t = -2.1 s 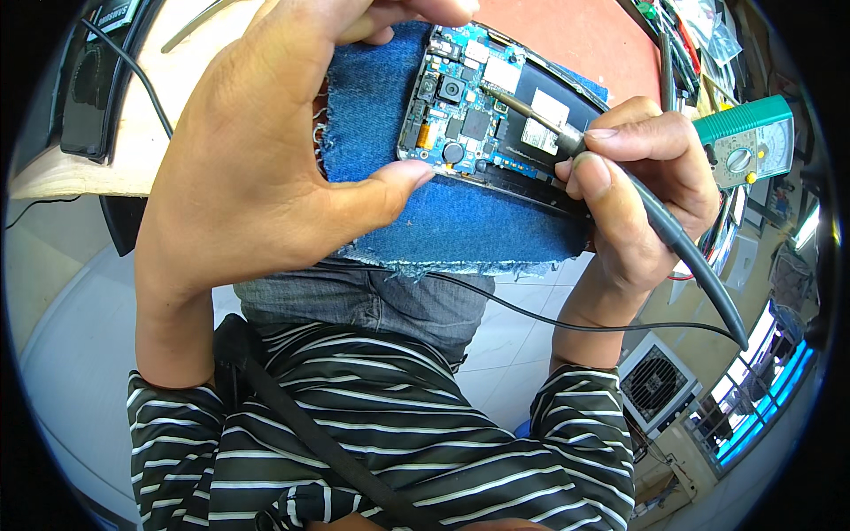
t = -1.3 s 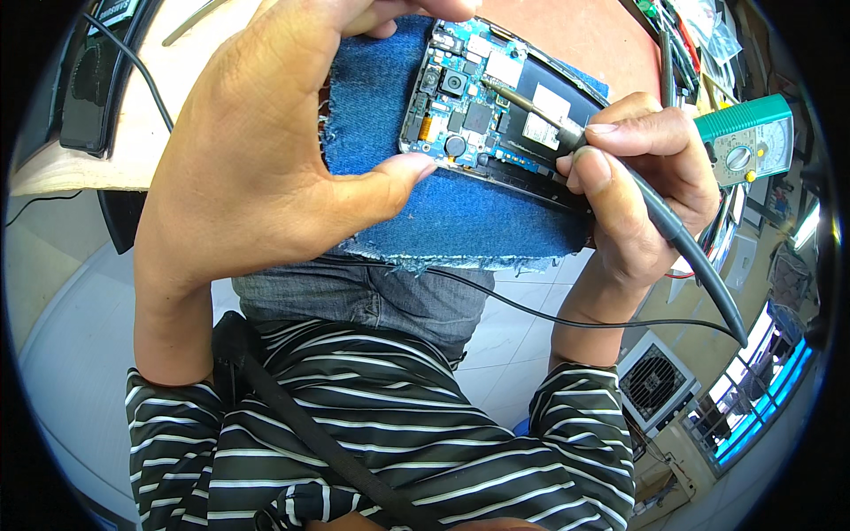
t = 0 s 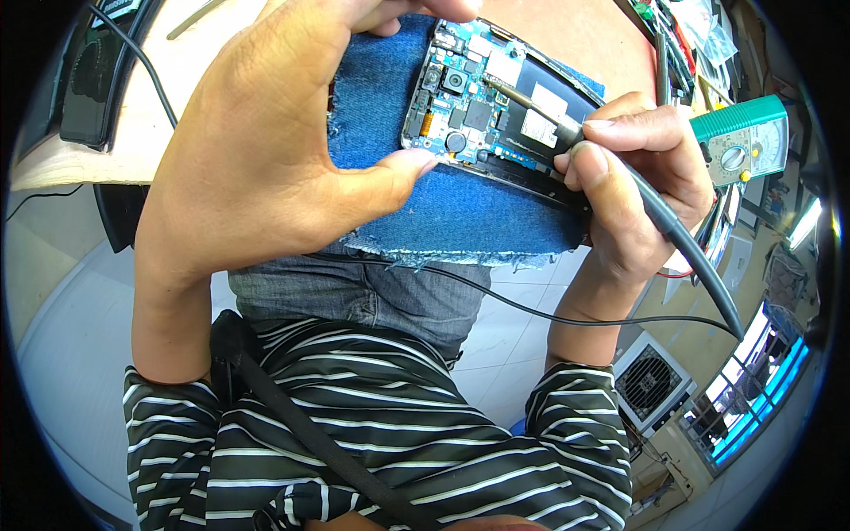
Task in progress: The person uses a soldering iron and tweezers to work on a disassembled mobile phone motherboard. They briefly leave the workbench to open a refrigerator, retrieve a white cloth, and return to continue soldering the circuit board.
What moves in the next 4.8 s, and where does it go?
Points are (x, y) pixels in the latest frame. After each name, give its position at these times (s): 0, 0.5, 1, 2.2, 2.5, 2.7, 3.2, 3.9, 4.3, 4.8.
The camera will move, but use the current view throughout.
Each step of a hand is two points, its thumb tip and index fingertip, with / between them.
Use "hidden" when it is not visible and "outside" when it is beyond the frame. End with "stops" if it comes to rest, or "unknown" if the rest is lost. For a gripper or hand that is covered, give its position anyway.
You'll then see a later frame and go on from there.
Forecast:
soldering iron: (604, 155) (604, 158) (604, 156) hidden hidden (614, 158) (642, 216) (610, 207) stops
disassembled mobile phone: (503, 110) (503, 111) (503, 110) (502, 110) (502, 109) (503, 110) (533, 99) stops
left hand: (440, 158)/(467, 10) (433, 168)/(470, 18) (454, 172)/(492, 8) unknown

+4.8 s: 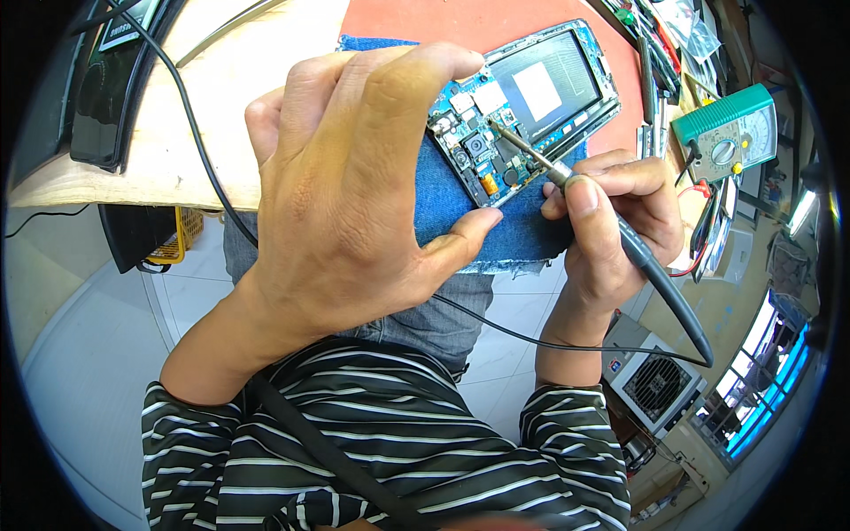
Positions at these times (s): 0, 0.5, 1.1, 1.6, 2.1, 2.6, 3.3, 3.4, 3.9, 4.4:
soldering iron: (599, 207) (632, 206) (613, 247) (612, 239) (611, 237) (612, 236) (657, 232) (666, 232) (676, 229) (667, 236)
disassembled mobile phone: (522, 110) (521, 107) (539, 126) (539, 119) (538, 119) (538, 120) (558, 120) (558, 120) (539, 119) (478, 139)
left hand: (441, 203)/(455, 63) (464, 218)/(476, 68) (448, 194)/(502, 69) (443, 189)/(489, 73) (438, 190)/(485, 79) (440, 190)/(485, 78) (430, 140)/(551, 72) (464, 82)/(586, 58) (496, 62)/(592, 86) (375, 168)/(465, 36)
right hand: (563, 183)/(592, 182) (621, 193)/(632, 177) (584, 234)/(604, 223) (577, 226)/(599, 219) (582, 225)/(600, 214) (586, 223)/(603, 213) (648, 218)/(656, 206) (666, 219)/(671, 206) (685, 219)/(689, 206) (665, 224)/(671, 208)

